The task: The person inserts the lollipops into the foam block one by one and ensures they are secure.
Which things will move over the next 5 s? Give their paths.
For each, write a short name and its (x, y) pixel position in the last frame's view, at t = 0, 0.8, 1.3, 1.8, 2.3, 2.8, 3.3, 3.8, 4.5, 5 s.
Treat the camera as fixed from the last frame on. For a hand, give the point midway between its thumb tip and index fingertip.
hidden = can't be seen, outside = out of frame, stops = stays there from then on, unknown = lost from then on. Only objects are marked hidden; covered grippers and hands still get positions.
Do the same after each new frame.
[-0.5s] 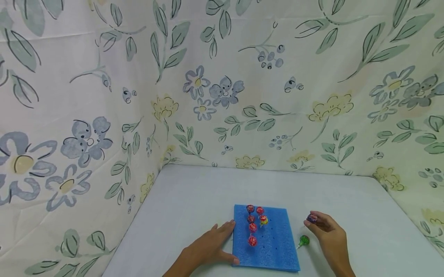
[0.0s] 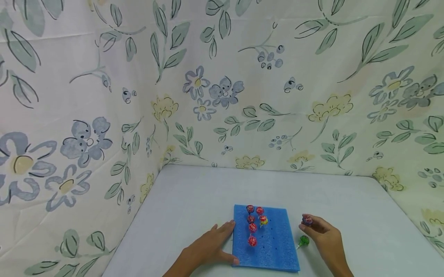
purple lollipop: (307, 221) (295, 222) (288, 223) (281, 224) (273, 226) (268, 226) (267, 226) stops
right hand: (302, 221) (291, 229) (284, 230) (276, 232) (269, 233) (264, 233) (263, 235) (262, 236) (266, 233) (278, 230)

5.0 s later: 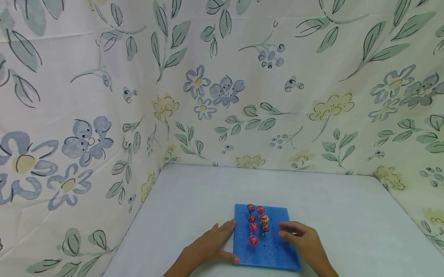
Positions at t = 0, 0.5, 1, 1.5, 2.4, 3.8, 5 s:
green lollipop: (306, 239) (306, 239) (306, 239) (304, 239) (305, 238) (297, 232) (284, 230)
right hand: (279, 229) (291, 228) (300, 230) (304, 234) (302, 237) (296, 235) (281, 235)

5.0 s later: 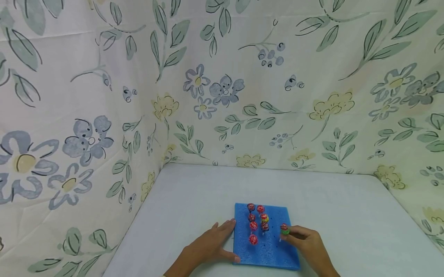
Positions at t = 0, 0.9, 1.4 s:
green lollipop: (284, 229) (273, 234) hidden
right hand: (281, 235) (268, 240) unknown

